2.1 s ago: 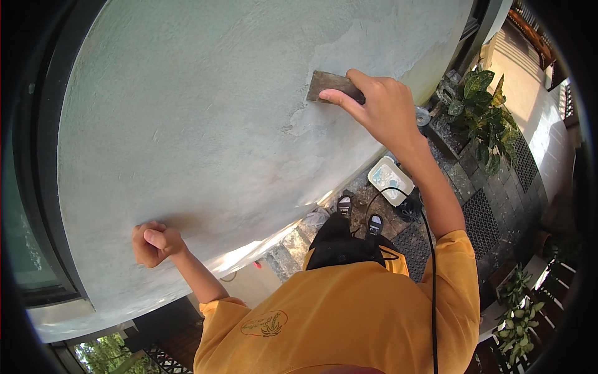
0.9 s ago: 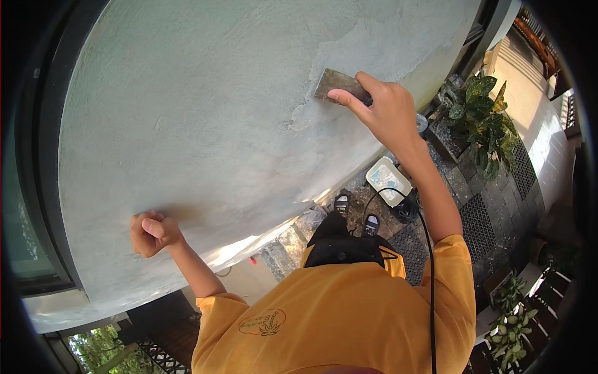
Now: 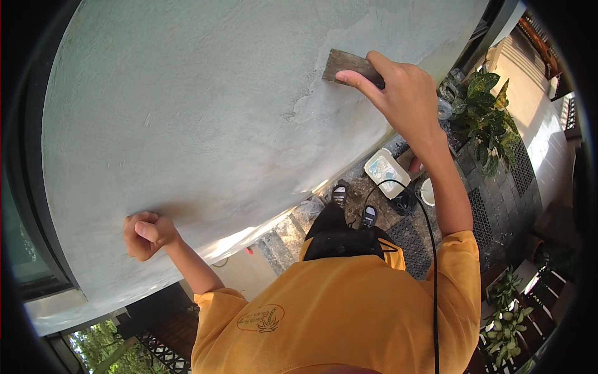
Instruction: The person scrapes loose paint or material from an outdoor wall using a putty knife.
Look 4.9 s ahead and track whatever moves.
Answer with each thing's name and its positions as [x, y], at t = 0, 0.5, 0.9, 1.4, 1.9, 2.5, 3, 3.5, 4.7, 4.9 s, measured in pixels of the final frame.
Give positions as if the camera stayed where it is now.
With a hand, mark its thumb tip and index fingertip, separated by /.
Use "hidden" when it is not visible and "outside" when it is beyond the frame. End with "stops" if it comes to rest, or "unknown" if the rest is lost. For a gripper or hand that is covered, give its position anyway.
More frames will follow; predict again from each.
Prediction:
metal putty knife with dark handle: [363, 71] [364, 77] [358, 71] [368, 74] [400, 97] [404, 155] [368, 96] [366, 85] [368, 84] [364, 81]
left hand: [135, 222]/[143, 216] [134, 222]/[142, 214] [133, 221]/[143, 215] [133, 222]/[142, 216] [133, 220]/[145, 215] [131, 210]/[143, 207] [119, 242]/[129, 238] [117, 246]/[127, 242] [119, 233]/[130, 228] [120, 232]/[131, 228]
right hand: [339, 83]/[376, 78] [340, 87]/[376, 81] [337, 82]/[376, 78] [346, 85]/[384, 79] [389, 104]/[397, 109] [399, 168]/[396, 171] [380, 117]/[385, 104] [375, 92]/[398, 93] stops

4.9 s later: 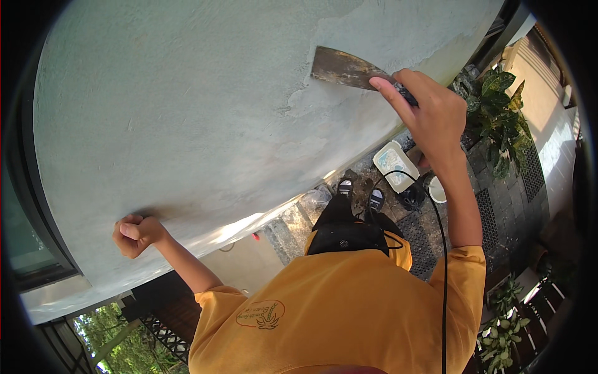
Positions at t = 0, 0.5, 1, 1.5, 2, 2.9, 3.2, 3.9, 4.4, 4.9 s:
metal putty knife with dark handle: [365, 75] [375, 68] [370, 69] [376, 67] [380, 64] [355, 103] [348, 102] [349, 113] stops
left hand: [119, 225]/[130, 220] [119, 226]/[130, 219] [119, 224]/[129, 219] [119, 224]/[130, 218] [120, 224]/[130, 218] [123, 226]/[130, 220] [119, 230]/[129, 223] [111, 239]/[122, 233] stops
right hand: [374, 84]/[399, 85] [382, 79]/[406, 78] [381, 79]/[404, 77] [388, 73]/[412, 73] [386, 74]/[409, 71] [356, 108]/[371, 116] [352, 108]/[367, 117] [354, 118]/[369, 133] stops

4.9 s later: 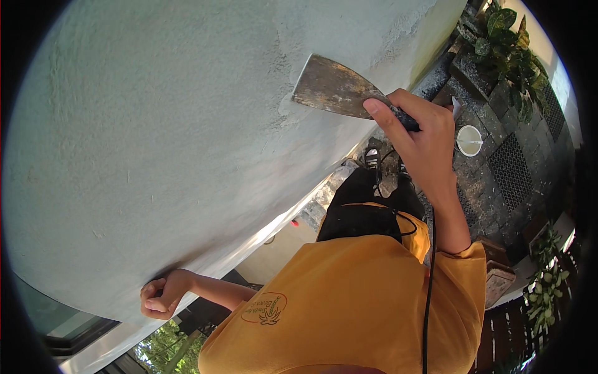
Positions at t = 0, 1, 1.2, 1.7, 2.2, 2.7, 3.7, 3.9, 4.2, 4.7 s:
metal putty knife with dark handle: [360, 97] [350, 96] [355, 94] [375, 99] [366, 94] [371, 108] [339, 98] [347, 100] [338, 98] [337, 101]
left hand: [143, 301]/[152, 289] [146, 294]/[155, 283] [148, 292]/[157, 281] [155, 283]/[160, 274] [318, 177]/[322, 175] [334, 217]/[337, 218] [350, 219]/[352, 220] [349, 223]/[352, 224] [348, 218]/[351, 218] [338, 215]/[341, 216]
right hand: [367, 104]/[387, 115] [357, 105]/[382, 110] [359, 103]/[382, 108] [402, 136]/[407, 115] [373, 118]/[381, 112] [364, 115]/[380, 121] [332, 113]/[359, 101] stops

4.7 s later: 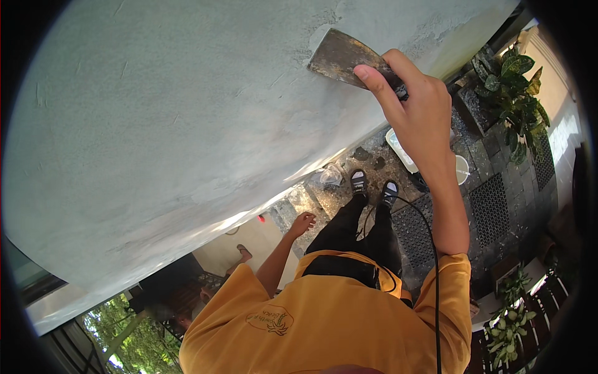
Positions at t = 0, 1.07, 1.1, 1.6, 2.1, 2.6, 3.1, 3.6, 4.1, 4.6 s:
metal putty knife with dark handle: [364, 66] [368, 71] [371, 71] [372, 71] [370, 71] [377, 70] [372, 69] [373, 66] [378, 54] [377, 53]
left hand: [313, 214]/[315, 215] [312, 208]/[313, 209] [312, 208]/[313, 209] [312, 205]/[313, 206] [311, 203]/[313, 205] stops
right hand: [361, 73]/[387, 78] [362, 76]/[386, 82] [362, 75]/[386, 81] [363, 74]/[387, 81] [358, 75]/[384, 80] [362, 73]/[388, 80] [356, 73]/[383, 81] [362, 71]/[389, 75] [370, 65]/[403, 62] [371, 63]/[404, 61]

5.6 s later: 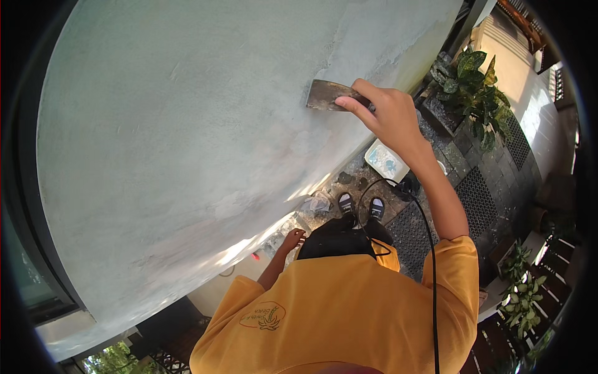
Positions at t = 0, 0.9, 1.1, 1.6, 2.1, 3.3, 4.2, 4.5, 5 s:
metal putty knife with dark handle: [344, 97] [401, 133] [371, 120] [361, 88] [358, 86] [355, 85] [340, 89] stops
left hand: [304, 230]/[305, 230] [311, 205]/[312, 207] [311, 206]/[313, 207] [297, 222]/[299, 223] [291, 213]/[293, 215] unknown
right hand: [346, 98]/[365, 97] [397, 148]/[399, 143] [378, 131]/[381, 133] [359, 93]/[384, 95] [357, 92]/[383, 91] [356, 90]/[383, 88] [351, 91]/[376, 86] stops

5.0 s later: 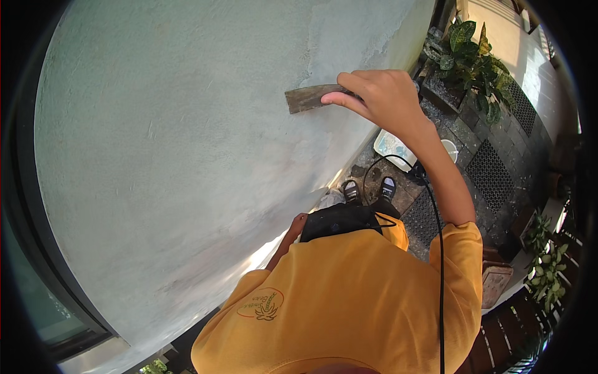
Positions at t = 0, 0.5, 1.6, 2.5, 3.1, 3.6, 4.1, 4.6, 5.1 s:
metal putty knife with dark handle: [328, 95] [340, 87] [341, 86] [338, 84] [347, 91] [320, 107] [332, 104] [345, 88] [346, 86]
left hand: [308, 213]/[311, 214] [309, 210]/[312, 212] [310, 209]/[313, 210] [313, 209]/[316, 210] [323, 217]/[325, 218] [314, 222]/[316, 222] [306, 219]/[309, 220] [311, 217]/[313, 218] [311, 221]/[313, 222]
right hand: [334, 97]/[360, 86] [342, 91]/[368, 81] [341, 91]/[368, 82] [336, 94]/[362, 82] [342, 97]/[368, 94] [329, 109]/[353, 119] [328, 105]/[353, 119] [341, 91]/[364, 103] [343, 90]/[370, 103]

